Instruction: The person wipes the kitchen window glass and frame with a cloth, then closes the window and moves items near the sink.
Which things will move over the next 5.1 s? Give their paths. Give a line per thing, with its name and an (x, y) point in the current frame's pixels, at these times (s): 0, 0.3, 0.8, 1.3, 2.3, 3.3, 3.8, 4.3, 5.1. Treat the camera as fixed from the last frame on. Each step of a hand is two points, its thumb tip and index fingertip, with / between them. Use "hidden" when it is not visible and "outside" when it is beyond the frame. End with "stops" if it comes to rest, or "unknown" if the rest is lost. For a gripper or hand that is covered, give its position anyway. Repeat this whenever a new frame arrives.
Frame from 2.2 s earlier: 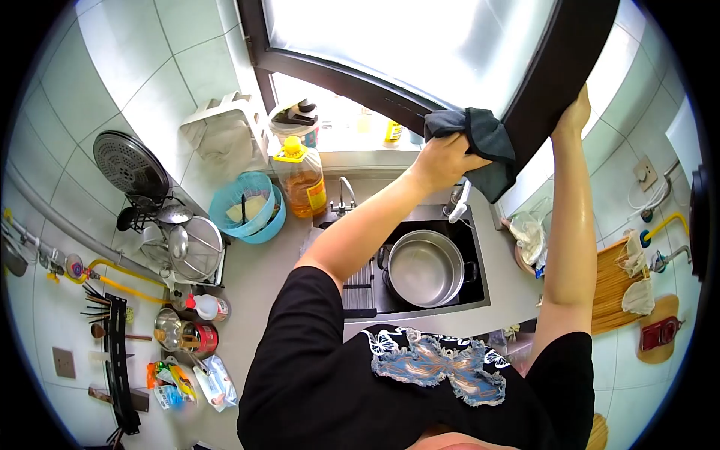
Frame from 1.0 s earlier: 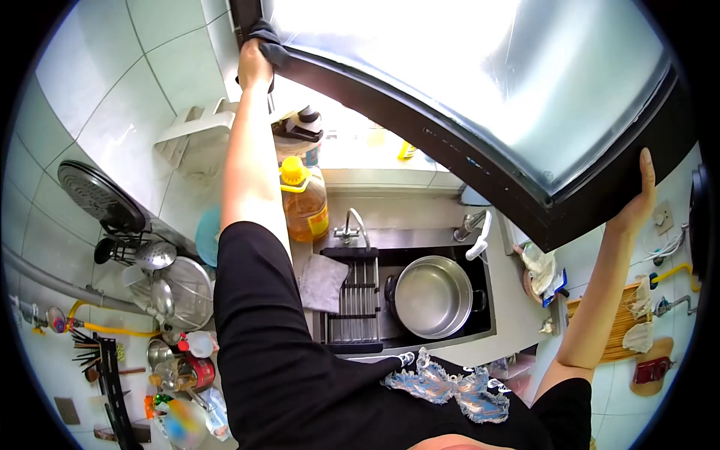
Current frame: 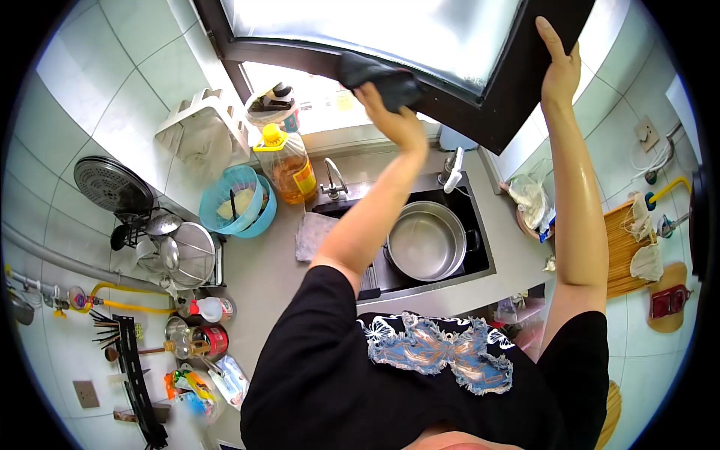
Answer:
dark gray and pink cloth: (382, 81) (488, 145) (313, 57) outside hidden outside outside outside outside
dark-framed frosted window sash: (394, 39) (383, 33) outside outside outside outside outside outside outside
left hand: (393, 106)/(364, 81) (478, 172)/(479, 141) (340, 56)/(341, 40) unknown

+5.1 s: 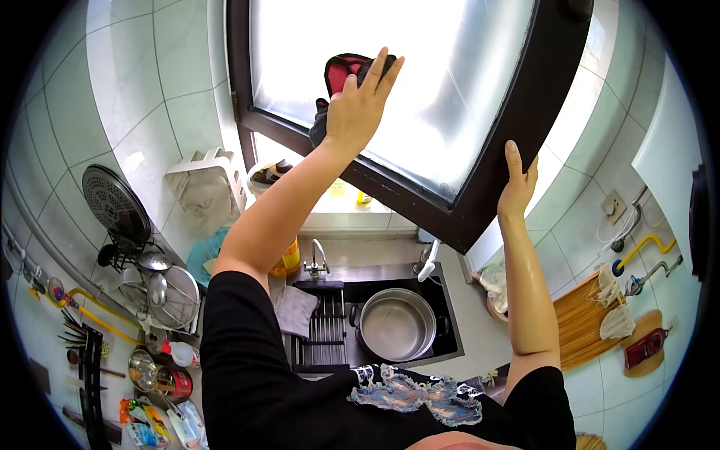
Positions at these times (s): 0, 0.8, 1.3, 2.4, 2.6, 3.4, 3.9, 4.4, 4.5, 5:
dark gray and pink cloth: (349, 83) (327, 47) (462, 42) (260, 46) outside (458, 70) outside (268, 79) (276, 93) (422, 149)
dark-framed frosted window sash: (405, 90) (399, 77) (395, 29) (394, 67) (404, 57) (397, 12) (403, 38) (392, 67) (389, 74) (381, 99)
left hand: (359, 92)/(401, 58) (332, 41)/(322, 36) (457, 69)/(507, 54) (256, 27)/(255, 32) outside (466, 113)/(499, 79) outside (272, 62)/(263, 59) (286, 77)/(279, 73) (451, 176)/(444, 137)
right hand: (512, 142)/(521, 129) (511, 145)/(519, 130) (511, 147)/(523, 132) (520, 158)/(523, 150) (515, 156)/(523, 145) (507, 152)/(521, 136) (509, 151)/(519, 137) stops

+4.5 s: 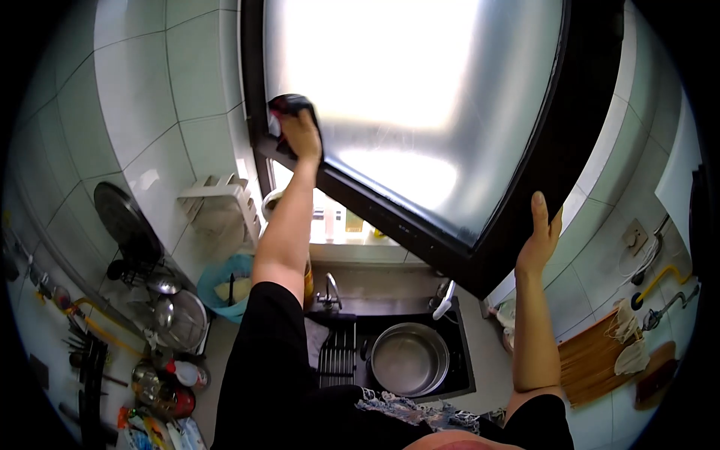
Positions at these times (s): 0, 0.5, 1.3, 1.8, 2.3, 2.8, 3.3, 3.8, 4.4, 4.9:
dark gray and pink cloth: (292, 121) (445, 193) (326, 376) (287, 421) (263, 443) (281, 446) (352, 388) (369, 309) (315, 92) outside
dark-framed frosted window sash: (411, 107) (402, 137) (403, 296) (285, 366) (166, 301) (95, 235) (434, 43) (438, 30) (432, 29) (457, 46)
left hand: (302, 105)/(295, 99) (475, 223)/(470, 181) (278, 360)/(319, 337) (229, 401)/(264, 372) (197, 413)/(217, 380) (211, 410)/(227, 378) (334, 385)/(339, 361) (313, 278)/(356, 262) (263, 78)/(290, 47) (518, 13)/outside
right hand: (538, 195)/(546, 177) (541, 199)/(543, 177) (439, 328)/(510, 259) (348, 439)/(411, 359) outside/(287, 431) outside/(293, 430) (405, 407)/(557, 285) (534, 249)/(583, 174) (539, 209)/(561, 152) (536, 197)/(554, 147)

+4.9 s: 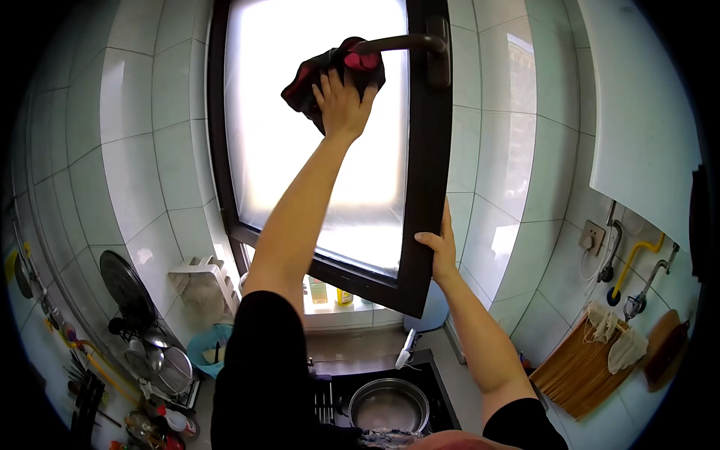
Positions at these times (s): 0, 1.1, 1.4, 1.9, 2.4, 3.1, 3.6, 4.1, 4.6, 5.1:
dark gray and pink cloth: (335, 81) (364, 143) (301, 10) (369, 213) (337, 63) (360, 83) (368, 235) (280, 133) (300, 153) (382, 228)
dark-framed frosted window sash: (326, 141) (323, 128) (328, 133) (324, 153) (328, 161) (331, 167) (325, 173) (322, 177) (320, 188) (316, 197)
left hand: (375, 89)/(348, 67) (355, 161)/(363, 132) outside (367, 241)/(376, 217) (375, 73)/(352, 45) (351, 112)/(346, 85) (362, 256)/(370, 242) (305, 127)/(282, 122) (318, 179)/(304, 157) (396, 265)/(380, 239)
right hand: (419, 240)/(438, 191) (411, 246)/(437, 200) (409, 247)/(436, 204) (409, 247)/(438, 205) (409, 243)/(438, 204) (411, 241)/(439, 204) (413, 241)/(439, 205) (412, 240)/(438, 208) stops

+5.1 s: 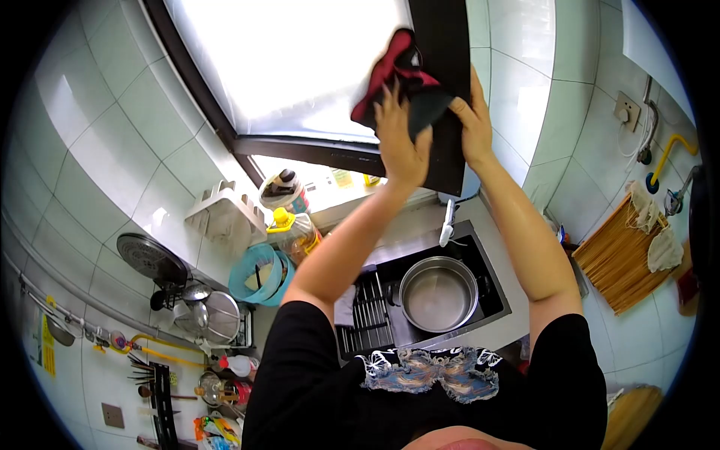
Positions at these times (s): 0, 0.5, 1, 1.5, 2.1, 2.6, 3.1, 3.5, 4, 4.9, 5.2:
dark gray and pink cloth: (401, 85) (346, 170) (432, 177) outside outside (192, 23) (192, 15) outside (358, 57) (231, 61) (253, 126)
dark-framed frosted window sash: (309, 67) (319, 87) (289, 51) (283, 39) (289, 32) (307, 36) (311, 23) (298, 19) (300, 53) (339, 75) (336, 93)
left hand: (428, 125)/(401, 98) (376, 184)/(351, 167) (435, 189)/(437, 164) outside (371, 15)/outside (208, 9)/(195, 13) outside/(198, 8) unknown
right hand: (446, 93)/(464, 57) (445, 95)/(459, 62) (442, 107)/(460, 64) (443, 115)/(453, 88) (443, 124)/(454, 93) (459, 125)/(467, 107) (446, 136)/(466, 106) (442, 136)/(461, 100) (448, 130)/(459, 104) (469, 124)/(465, 121) (463, 118)/(459, 110)

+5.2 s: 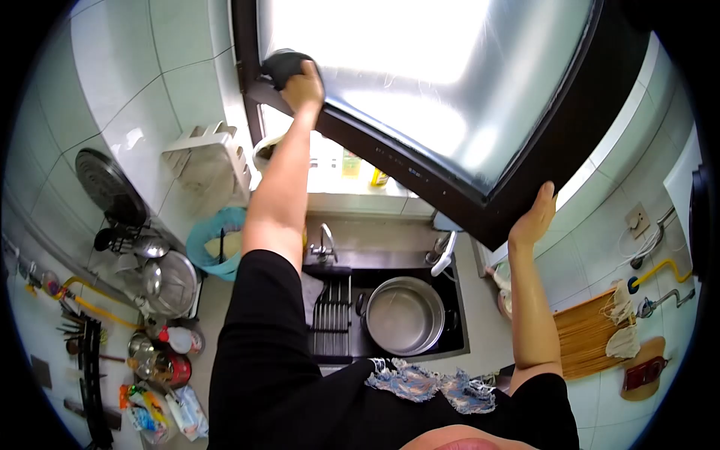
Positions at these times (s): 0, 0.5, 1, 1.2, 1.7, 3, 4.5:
dark gray and pink cloth: (290, 72) (493, 214) (330, 341) (283, 370) (237, 399) (210, 420) (323, 384)
dark-framed frosted window sash: (428, 84) (401, 109) (378, 137) (363, 162) (306, 230) (38, 318) (70, 347)
left hand: (309, 57)/(305, 73) (505, 233)/(506, 216) (287, 315)/(334, 297) (232, 352)/(279, 328) (205, 379)/(247, 365) (165, 385)/(193, 361) (367, 401)/(343, 375)
right hand: (551, 184)/(539, 169) (544, 188)/(543, 168) (530, 228)/(544, 196) (514, 252)/(534, 213) (416, 342)/(502, 283) (168, 444)/(122, 413) (369, 361)/(334, 359)

